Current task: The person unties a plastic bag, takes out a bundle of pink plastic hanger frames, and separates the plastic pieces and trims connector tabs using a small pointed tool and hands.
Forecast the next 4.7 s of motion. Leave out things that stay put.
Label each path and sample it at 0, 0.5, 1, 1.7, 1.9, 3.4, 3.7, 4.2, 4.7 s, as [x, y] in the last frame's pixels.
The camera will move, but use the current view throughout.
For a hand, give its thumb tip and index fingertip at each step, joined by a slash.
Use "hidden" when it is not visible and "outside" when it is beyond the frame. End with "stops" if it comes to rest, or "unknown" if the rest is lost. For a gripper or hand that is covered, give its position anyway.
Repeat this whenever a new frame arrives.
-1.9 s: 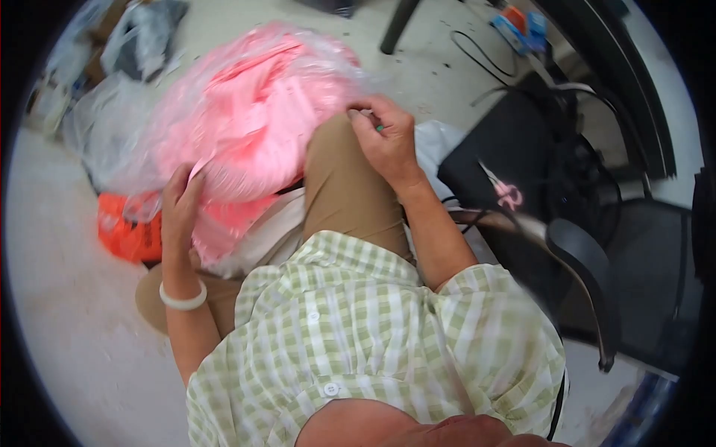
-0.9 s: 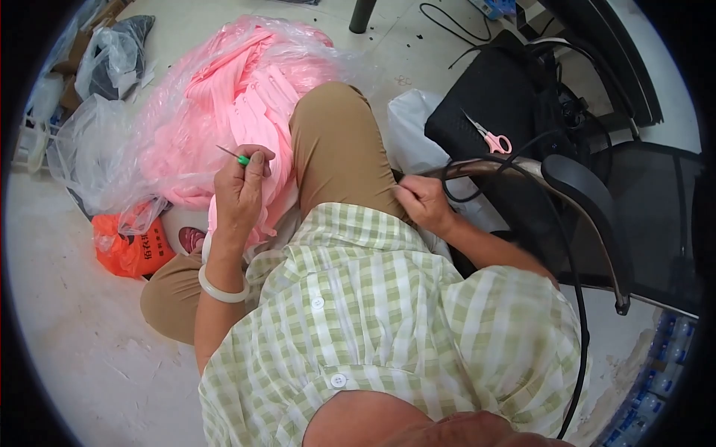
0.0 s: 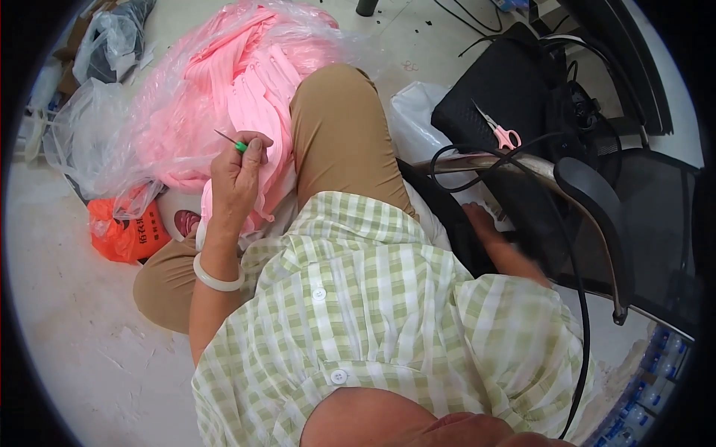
green-handled pointed tool: [239, 147] [249, 150] [354, 104] [434, 109] [439, 115] hidden [126, 173] [159, 195] [136, 183]
right hand: [464, 216]/[464, 214] [467, 224]/[467, 223] [500, 270]/[502, 276] [492, 268]/[492, 274] [488, 259]/[486, 264] [442, 221]/[442, 216] [439, 208]/[439, 203] [430, 173]/[428, 168] [401, 133]/[400, 128]

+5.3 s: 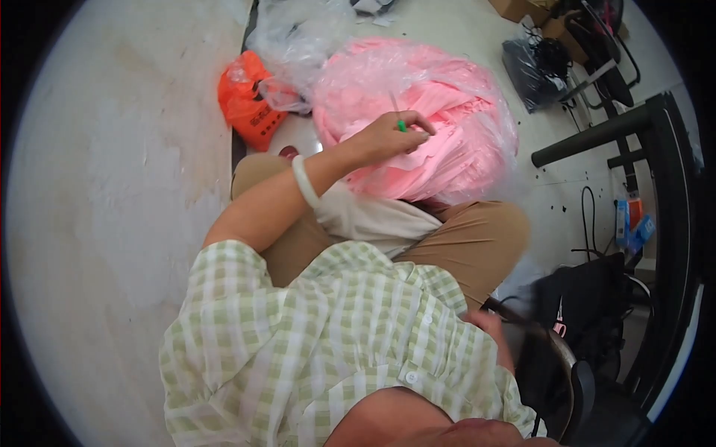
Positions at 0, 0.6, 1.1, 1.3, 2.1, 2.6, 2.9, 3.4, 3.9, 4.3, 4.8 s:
green-handled pointed tool: [401, 124] [384, 109] [410, 140] [423, 123] [492, 96] [475, 133] [483, 138] [562, 151] [685, 198] [541, 153] [511, 155]
pink slotted sheet: [408, 170] [408, 170] [408, 170] [385, 163] [416, 148] [398, 153] [391, 153] [393, 150] [397, 140] [376, 201] [373, 208]
left hand: [424, 138]/[430, 138] [398, 110]/[407, 109] [341, 78]/[357, 82] [374, 109]/[373, 102] [353, 110]/[354, 110] [351, 107]/[351, 116] [349, 102]/[347, 109] unknown
right hand: [469, 281]/[469, 280] [399, 128]/[394, 122] [398, 144]/[393, 133] [411, 123]/[411, 125] [474, 106]/[470, 103] [467, 151]/[473, 148] [476, 153]/[479, 149] unknown

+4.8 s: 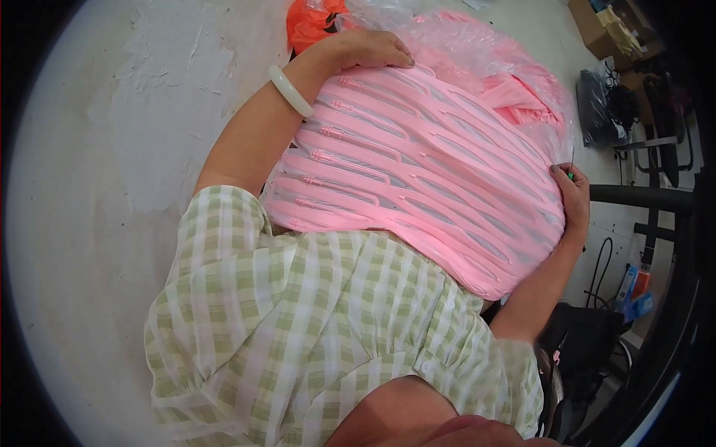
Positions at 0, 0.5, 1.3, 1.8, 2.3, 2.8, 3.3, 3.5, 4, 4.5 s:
green-handled pointed tool: [571, 175] [579, 180] [551, 269] [549, 271] [547, 269] [573, 253] hidden [655, 363] [551, 226] [538, 248]
pink slotted sheet: [425, 173] [416, 173] [418, 208] [422, 211] [408, 206] [406, 204] [555, 168] [478, 157] [394, 180] [405, 184]
left hand: [411, 65]/[408, 64] [407, 71]/[404, 70] [335, 227]/[342, 225] [344, 228]/[348, 221] [344, 242]/[346, 236] [317, 155]/[312, 148] outside [207, 33]/[246, 20] [284, 166]/[292, 157] [383, 88]/[387, 82]
right hand: [554, 167]/[553, 171] [566, 174]/[565, 174] [533, 270]/[535, 263] [529, 273]/[532, 264] [530, 270]/[532, 264] [557, 246]/[558, 247] unknown

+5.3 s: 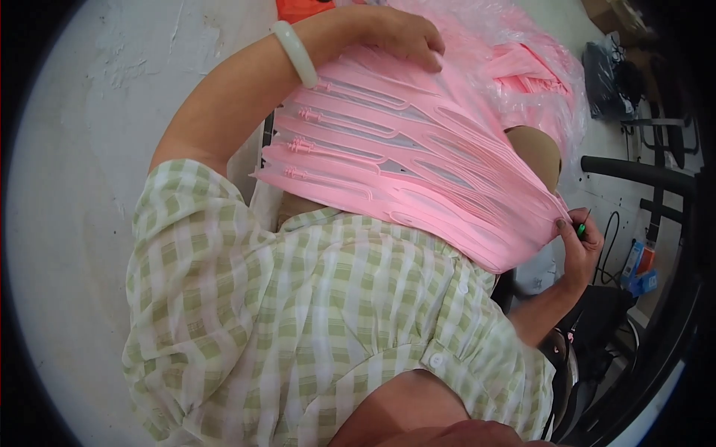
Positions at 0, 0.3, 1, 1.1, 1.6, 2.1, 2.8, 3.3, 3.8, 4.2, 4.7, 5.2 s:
green-handled pointed tool: [581, 229] [608, 240] [575, 115] [561, 107] [602, 111] [549, 104] [547, 104] [538, 108] [553, 81] [589, 126] hidden hidden
pink slotted sheet: [420, 156] [437, 138] [437, 140] [436, 136] [450, 154] [457, 169] [456, 168] [454, 173] [467, 173] [459, 148] [450, 130] [687, 159]
left hand: [438, 72]/[424, 68] [462, 13]/[455, 24] [486, 25]/[487, 35] [488, 31]/[489, 37] [514, 67]/[511, 64] [511, 72]/[519, 74] [522, 78]/[520, 82] [518, 87]/[514, 87] [522, 91]/[527, 91] [526, 55]/[525, 58] [452, 35]/[454, 24] unknown
right hand: [563, 224]/[567, 224] [588, 226]/[593, 229] [568, 108]/[555, 96] [552, 106]/[538, 99] [590, 124]/[581, 120] [557, 117]/[546, 83] [556, 119]/[541, 86] [546, 122]/[533, 92] [550, 98]/[532, 74] [576, 135]/[580, 135] [578, 162]/[579, 159] unknown

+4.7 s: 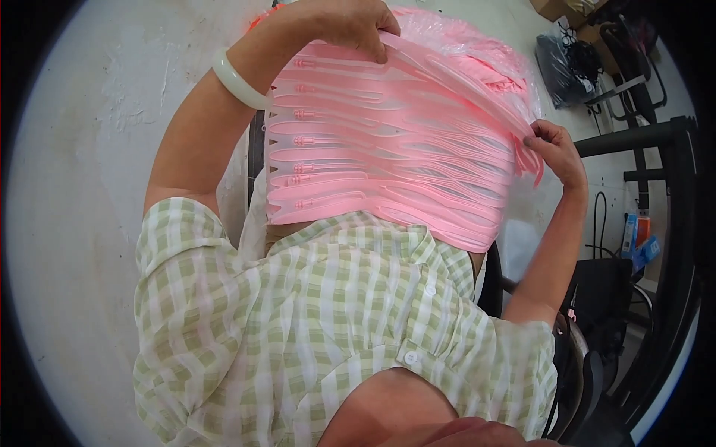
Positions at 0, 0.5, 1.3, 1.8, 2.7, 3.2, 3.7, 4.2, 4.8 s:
green-handled pointed tool: hidden hidden hidden hidden [429, 142] [452, 112] [444, 123] [442, 136] [431, 138]
pink slotted sheet: [397, 140] [589, 69] [359, 187] [367, 187] [366, 184] [362, 185] [371, 190] stops
right hand: [527, 141]/[528, 139] [677, 174]/[679, 166] [467, 279]/[469, 275] [486, 266]/[479, 251] [418, 122]/[395, 109] [422, 126]/[405, 112] [402, 117]/[399, 110] stops

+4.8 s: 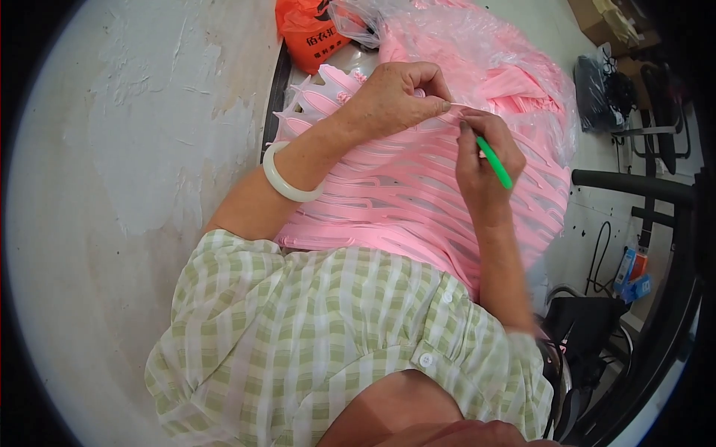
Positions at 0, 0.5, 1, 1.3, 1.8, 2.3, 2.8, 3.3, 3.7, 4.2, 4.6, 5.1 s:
green-handled pointed tool: [490, 156] [620, 200] [626, 221] [622, 206] [516, 177] [493, 172] [477, 184] [552, 211] [631, 234] [618, 218] [510, 202] [487, 185]
pink slotted sheet: [414, 196] [442, 189] [448, 187] [442, 190] [421, 191] [414, 192] [416, 191] [421, 187] [444, 193] [431, 202] [420, 194] [414, 190]
left hand: [444, 106]/[442, 104] [448, 104]/[446, 101] [438, 94]/[435, 91] [437, 131]/[436, 108] [434, 126]/[435, 115] [434, 128]/[436, 116] [440, 130]/[441, 117] [435, 125]/[439, 116] [438, 126]/[441, 118] [414, 163]/[421, 135] [429, 142]/[427, 123] [428, 138]/[425, 121]
right hand: [465, 124]/[468, 123] [610, 178]/[606, 178] [619, 213]/[617, 221] [610, 192]/[607, 198] [481, 160]/[478, 151] [456, 153]/[455, 143] [443, 154]/[446, 147] [531, 171]/[530, 168] [624, 218]/[621, 215] [606, 199]/[604, 202] [472, 193]/[472, 185] [452, 171]/[451, 163]

